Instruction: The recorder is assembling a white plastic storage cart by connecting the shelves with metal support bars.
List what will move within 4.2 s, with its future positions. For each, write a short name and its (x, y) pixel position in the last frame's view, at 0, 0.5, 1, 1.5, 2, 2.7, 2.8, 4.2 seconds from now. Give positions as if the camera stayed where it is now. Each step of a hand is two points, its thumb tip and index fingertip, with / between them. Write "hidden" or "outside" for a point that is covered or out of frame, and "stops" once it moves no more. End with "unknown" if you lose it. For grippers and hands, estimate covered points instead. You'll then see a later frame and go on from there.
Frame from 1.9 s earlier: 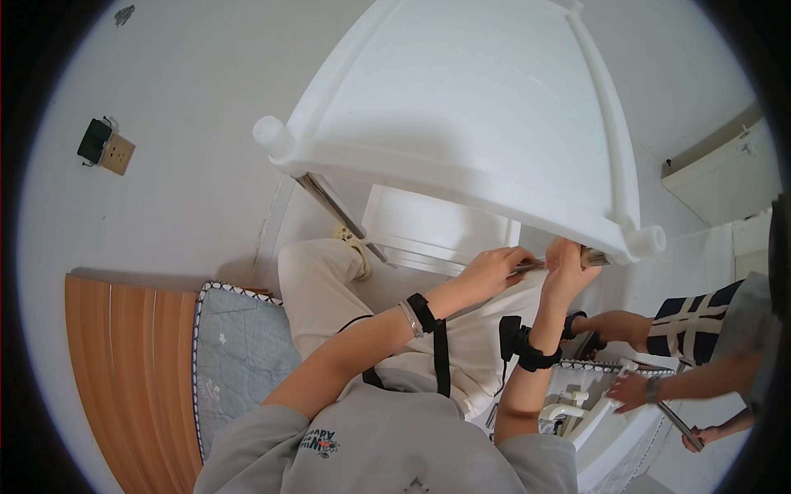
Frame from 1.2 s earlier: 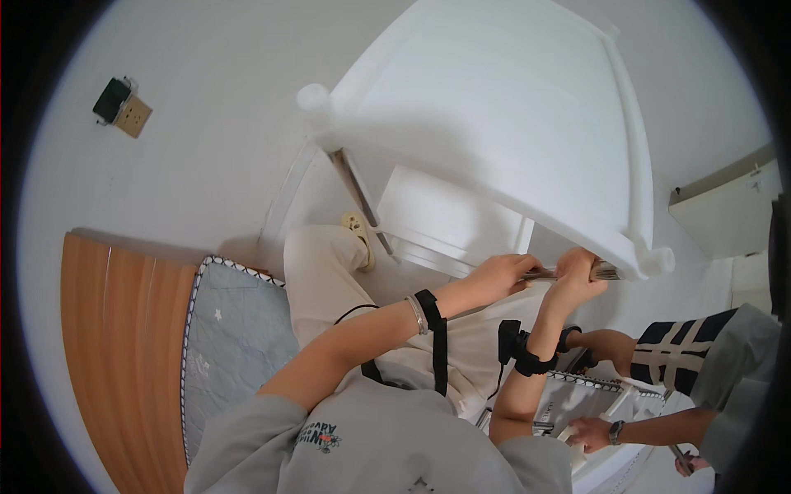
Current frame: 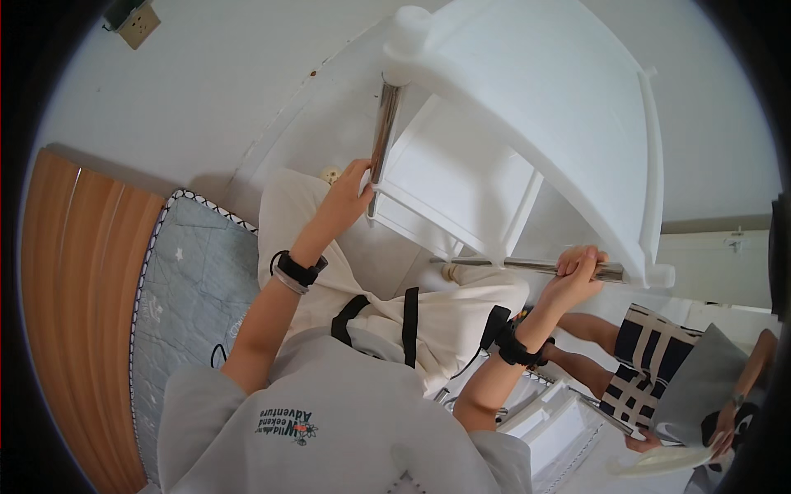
white cart frame with metal posts: (494, 154) (495, 157) (491, 157) (495, 163) (496, 164) (587, 171) (587, 171) hidden
white shelf with one metal bar: (562, 435) (562, 435) (562, 435) (562, 435) (562, 435) (562, 435) (562, 435) (544, 444)
left hand: (371, 184)/(373, 167) (381, 187)/(374, 174) (379, 185)/(368, 180) (376, 185)/(370, 175) (371, 187)/(369, 171) (372, 201)/(374, 195) (376, 204)/(378, 198) (420, 236)/(419, 229)
right hand: (592, 244)/(583, 265) (591, 247)/(581, 267) (590, 249)/(582, 255) (588, 248)/(580, 249) (592, 241)/(582, 264) (552, 277)/(584, 275) (556, 295)/(576, 290) (496, 454)/(509, 456)

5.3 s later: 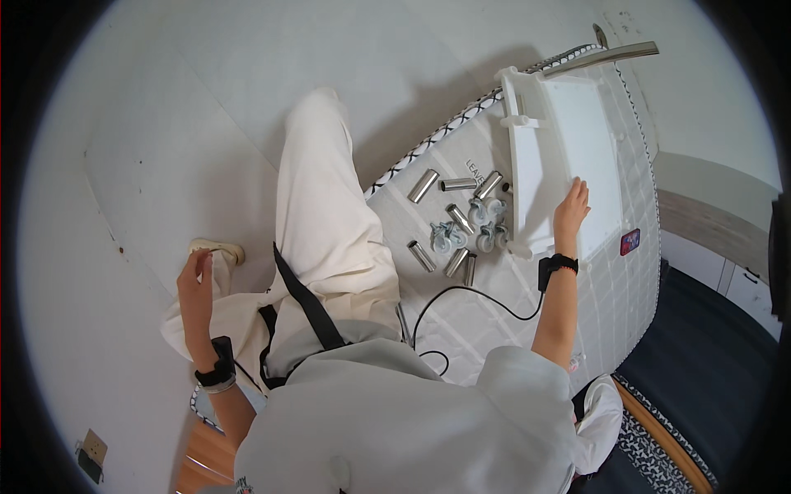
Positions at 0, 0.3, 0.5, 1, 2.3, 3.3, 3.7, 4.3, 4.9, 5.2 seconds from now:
white shelf with one metal bar: (580, 161) (579, 151) (587, 143) (617, 141) (127, 326) (113, 336) (117, 338) (112, 333) (127, 322) (148, 306)
left hand: (207, 260)/(207, 252) (201, 263)/(200, 256) (204, 263)/(203, 256) (202, 260)/(202, 253) (184, 321)/(156, 310) (155, 316)/(135, 321) (178, 298)/(148, 300) (229, 287)/(190, 271) (186, 298)/(169, 286) (205, 288)/(186, 276)
right hand: (570, 198)/(577, 179) (570, 187)/(576, 169) (582, 173)/(587, 158) (618, 183)/(628, 175) (193, 288)/(171, 289) (202, 301)/(173, 295) (161, 291)/(132, 298) (149, 288)/(125, 279) (205, 285)/(194, 270) (236, 287)/(222, 278)

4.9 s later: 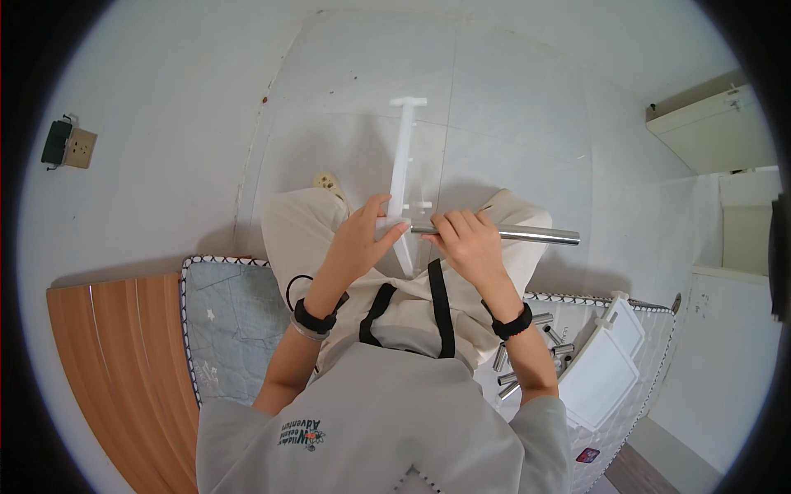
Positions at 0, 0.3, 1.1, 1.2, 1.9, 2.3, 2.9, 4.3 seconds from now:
white shelf with one metal bar: (405, 183) (396, 192) (403, 221) (405, 219) (432, 226) (425, 226) (422, 233) (400, 236)
left hand: (401, 225)/(387, 197) (400, 232)/(388, 205) (408, 269)/(399, 234) (410, 274)/(404, 236) (415, 300)/(424, 282) (406, 301)/(411, 294) (404, 314)/(410, 304) (406, 319)/(413, 296)
right hand: (428, 238)/(440, 222) (420, 259)/(425, 245) (421, 284)/(428, 275) (424, 283)/(431, 273) (432, 304)/(439, 297) (433, 301)/(435, 301) (432, 308)/(434, 311) (427, 318)/(443, 309)

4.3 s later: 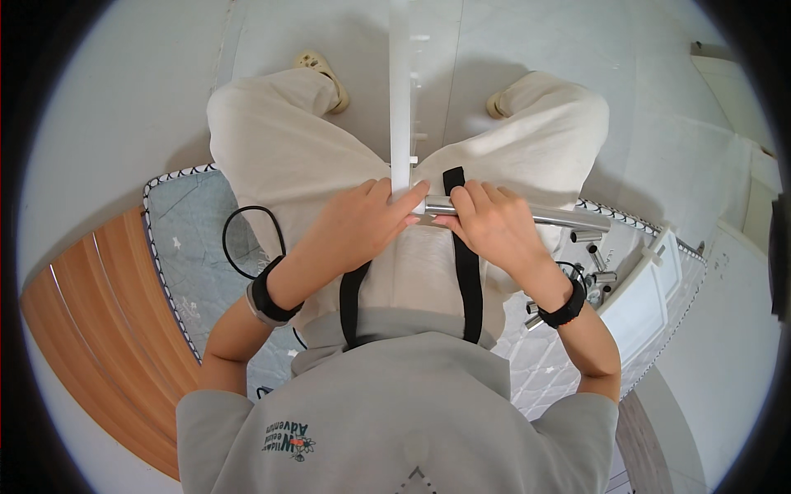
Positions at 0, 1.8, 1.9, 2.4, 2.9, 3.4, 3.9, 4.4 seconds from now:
white shelf with one metal bar: (400, 96) (441, 86) (442, 87) (456, 94) (466, 90) stops
left hand: (410, 224)/(421, 187) (393, 153)/(419, 73) (395, 154)/(418, 74) unknown
right hand: (443, 222)/(469, 209) (431, 232)/(463, 225) (431, 233)/(464, 226) (437, 234)/(468, 228) (442, 231)/(471, 225) stops

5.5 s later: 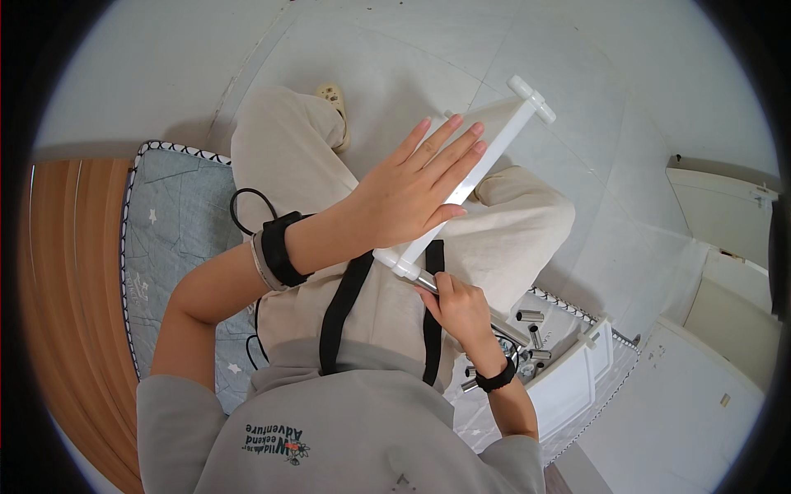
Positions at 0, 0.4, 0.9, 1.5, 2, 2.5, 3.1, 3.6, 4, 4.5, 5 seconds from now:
white shelf with one metal bar: (467, 179) (468, 180) (465, 178) (463, 173) (464, 175) (465, 176) (463, 175) (462, 173) (459, 169) stops

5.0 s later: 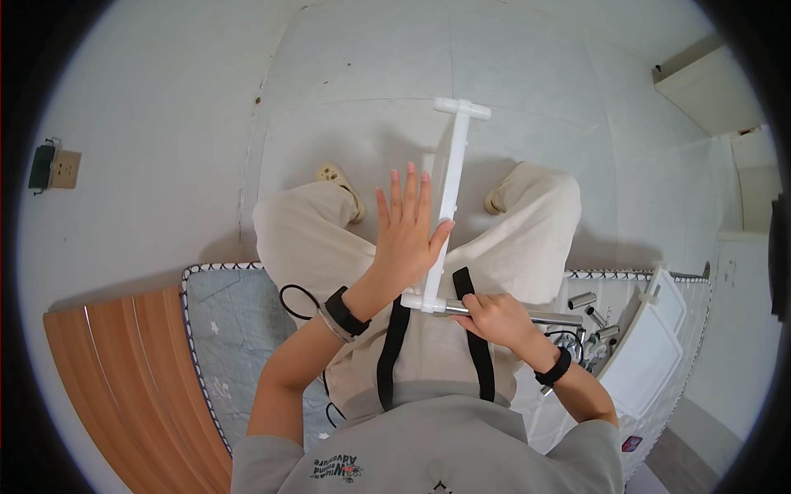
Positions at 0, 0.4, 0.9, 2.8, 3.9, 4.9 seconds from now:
left hand: (448, 224)/(425, 176) (450, 225)/(442, 179) (452, 227)/(448, 180) (460, 233)/(452, 182) (479, 140)/(470, 90) unknown

